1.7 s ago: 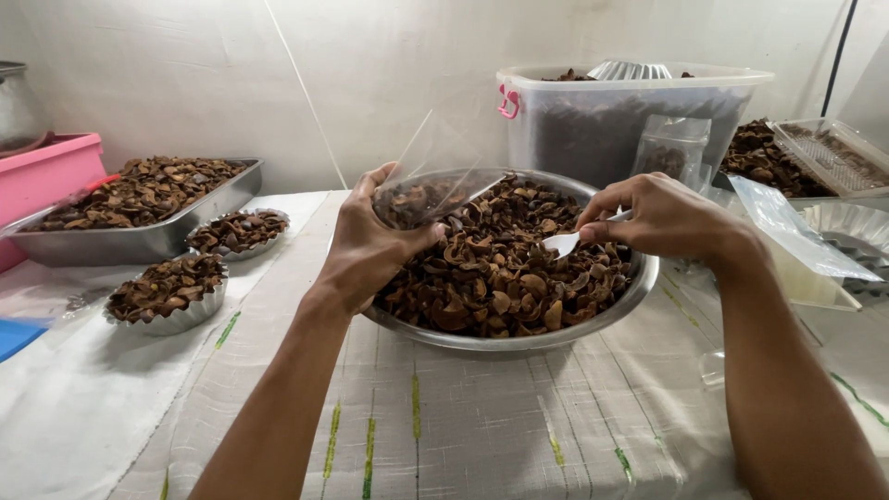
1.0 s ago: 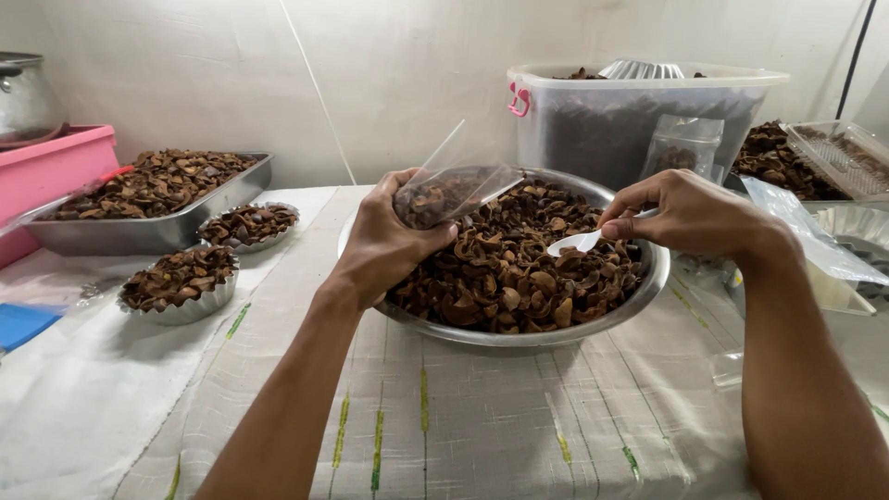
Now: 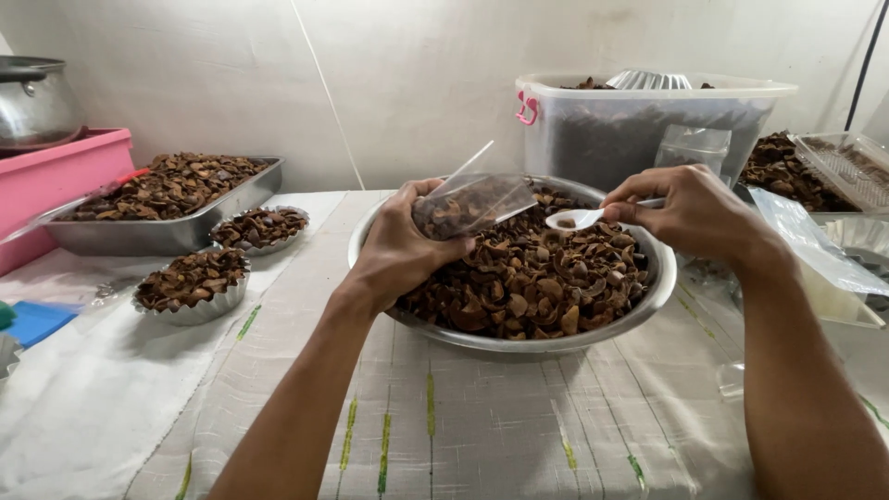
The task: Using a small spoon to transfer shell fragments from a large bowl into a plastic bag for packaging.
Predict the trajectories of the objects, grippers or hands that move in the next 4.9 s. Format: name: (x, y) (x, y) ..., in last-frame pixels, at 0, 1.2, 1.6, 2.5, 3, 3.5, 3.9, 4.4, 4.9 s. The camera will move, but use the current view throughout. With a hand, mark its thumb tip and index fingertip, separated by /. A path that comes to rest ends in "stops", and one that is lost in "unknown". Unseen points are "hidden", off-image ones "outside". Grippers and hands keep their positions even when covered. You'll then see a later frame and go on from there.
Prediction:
clear plastic bag: (469, 197) (460, 185) (467, 189) (503, 216) (501, 201) (497, 189) (496, 181) (507, 196) (511, 198)
small white plastic spoon: (588, 217) (580, 161) (558, 161) (525, 204) (537, 205) (604, 226) (575, 245) (599, 202) (574, 179)
left hand: (476, 252)/(447, 189) (490, 237)/(450, 179) (483, 243)/(451, 187) (525, 275)/(491, 179) (514, 254)/(480, 202) (508, 239)/(471, 197) (511, 231)/(465, 183) (519, 249)/(474, 179) (521, 252)/(476, 181)
right hand: (607, 219)/(603, 215) (598, 169)/(602, 157) (582, 170)/(580, 156) (546, 202)/(541, 196) (553, 203)/(551, 193) (612, 226)/(615, 223) (584, 243)/(579, 243) (612, 201)/(609, 201) (593, 185)/(591, 171)

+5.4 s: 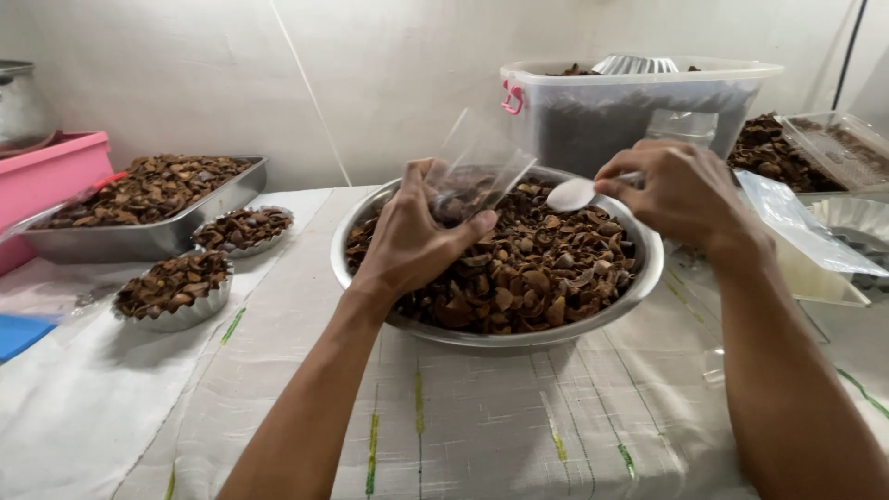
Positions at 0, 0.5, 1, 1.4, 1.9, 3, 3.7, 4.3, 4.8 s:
clear plastic bag: (478, 171) (476, 170) (475, 172) (475, 173) (476, 173) (486, 190) (469, 168) (470, 173) (474, 176)
small white plastic spoon: (586, 190) (556, 231) (560, 243) (585, 232) (567, 241) (554, 161) (572, 214) (558, 225) (551, 223)
right hand: (595, 192)/(597, 181) (556, 221)/(559, 228) (570, 237)/(568, 242) (594, 231)/(593, 231) (575, 236)/(575, 244) (574, 158)/(567, 161) (577, 211)/(582, 214) (567, 215)/(555, 220) (568, 219)/(563, 227)

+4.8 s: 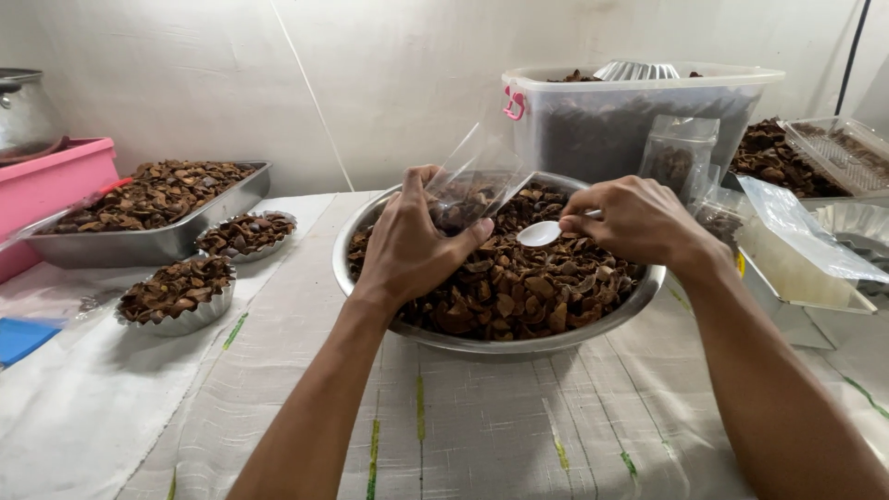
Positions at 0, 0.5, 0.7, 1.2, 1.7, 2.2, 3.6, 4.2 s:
clear plastic bag: (475, 182) (476, 182) (475, 183) (473, 184) (478, 191) (478, 190) (439, 155) (433, 161)
small white plastic spoon: (553, 229) (536, 233) (530, 236) (561, 207) (575, 173) (522, 167) (557, 228) (550, 228)
left hand: (488, 228)/(445, 181) (488, 230)/(447, 183) (487, 231)/(446, 183) (486, 231)/(443, 184) (489, 239)/(441, 181) (486, 238)/(443, 187) (468, 183)/(427, 175) (481, 191)/(438, 180)
right hand: (570, 225)/(565, 233) (549, 227)/(542, 225) (540, 229)/(535, 231) (576, 198)/(576, 213) (595, 175)/(589, 182) (542, 169)/(550, 172) (568, 218)/(570, 228) (561, 226)/(565, 232)

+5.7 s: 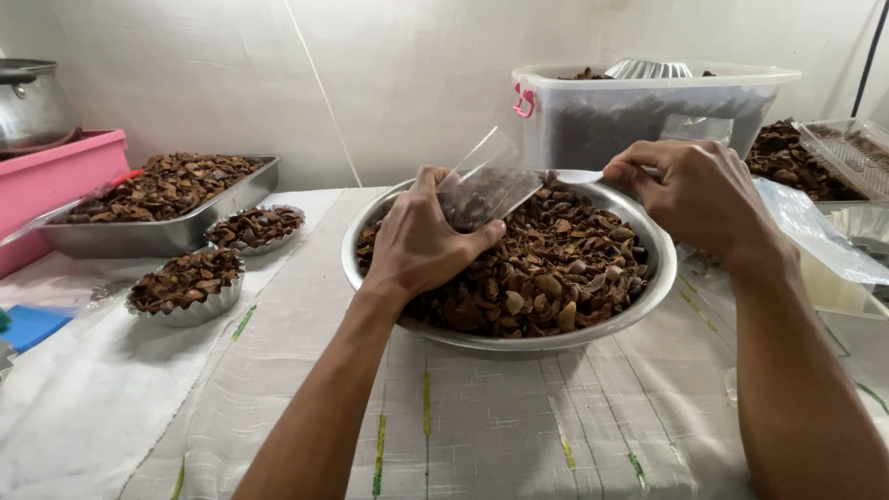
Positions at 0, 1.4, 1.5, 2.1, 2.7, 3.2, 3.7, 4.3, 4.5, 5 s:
small white plastic spoon: (590, 176) (538, 179) (537, 180) (576, 243) (576, 220) (571, 230) (561, 234) (549, 231) (542, 237) (570, 208)
right hand: (617, 175)/(604, 173) (560, 185)/(561, 181) (559, 187)/(559, 181) (581, 240)/(592, 245) (586, 217)/(587, 223) (576, 230)/(584, 232) (574, 228)/(578, 241) (565, 226)/(568, 233) (552, 229)/(553, 235) (585, 206)/(584, 206)

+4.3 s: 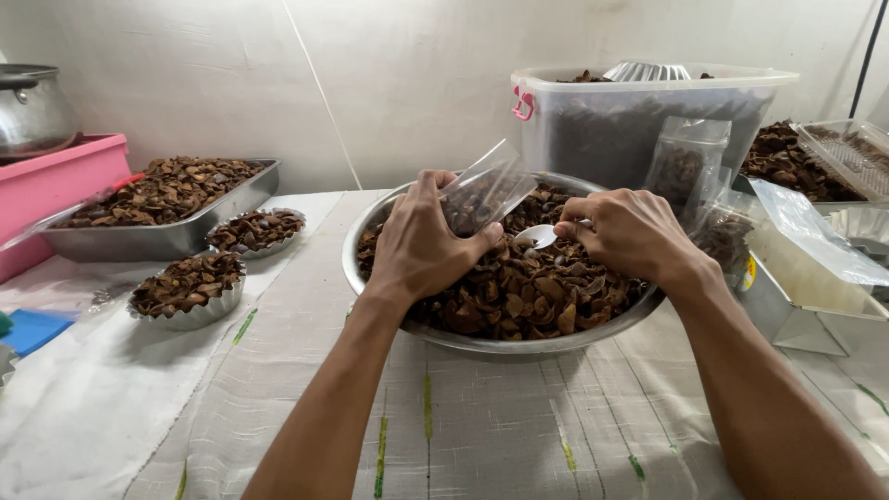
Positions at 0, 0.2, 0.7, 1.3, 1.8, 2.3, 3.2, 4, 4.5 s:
clear plastic bag: (486, 190) (484, 189) (485, 191) (490, 196) (488, 200) (461, 167) (422, 152) (457, 165) (455, 165)
small white plastic spoon: (549, 233) (542, 239) (569, 210) (579, 181) (514, 191) (582, 144) (554, 204) (559, 240) (567, 247)
left hand: (497, 233)/(454, 191) (497, 233)/(456, 193) (501, 237)/(452, 183) (501, 244)/(457, 187) (504, 245)/(461, 187) (487, 205)/(449, 181) (472, 184)/(421, 157) (491, 205)/(447, 187) (489, 217)/(442, 177)
right hand: (564, 228)/(568, 235) (551, 231)/(552, 237) (584, 208)/(583, 208) (602, 183)/(598, 185) (538, 195)/(541, 197) (604, 149)/(601, 150) (568, 199)/(576, 205) (568, 238)/(570, 249) (573, 245)/(577, 252)

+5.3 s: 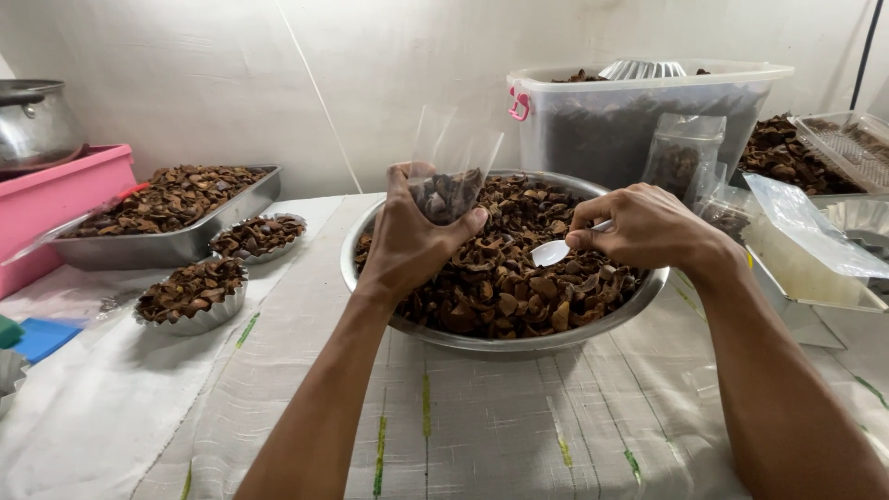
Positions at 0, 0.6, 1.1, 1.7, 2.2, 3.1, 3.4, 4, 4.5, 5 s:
clear plastic bag: (451, 169) (452, 171) (468, 177) (491, 198) (483, 187) (472, 184) (473, 184) (473, 185) (475, 188) (487, 201)
small white plastic spoon: (564, 247) (542, 244) (566, 213) (557, 182) (565, 145) (545, 239) (541, 225) (538, 234) (557, 210) (570, 183)
left hand: (488, 211)/(437, 173) (490, 209)/(440, 172) (490, 229)/(439, 176) (497, 245)/(456, 185) (494, 236)/(448, 181) (488, 227)/(445, 180) (488, 229)/(443, 182) (489, 230)/(444, 182) (486, 232)/(442, 180) (495, 245)/(454, 186)
right hand: (567, 241)/(576, 253) (548, 241)/(545, 240) (585, 211)/(577, 218) (582, 180)/(571, 187) (591, 158)/(587, 144) (555, 232)/(549, 233) (555, 223)/(554, 228) (552, 234)/(544, 231) (580, 209)/(571, 215) (600, 184)/(584, 193)

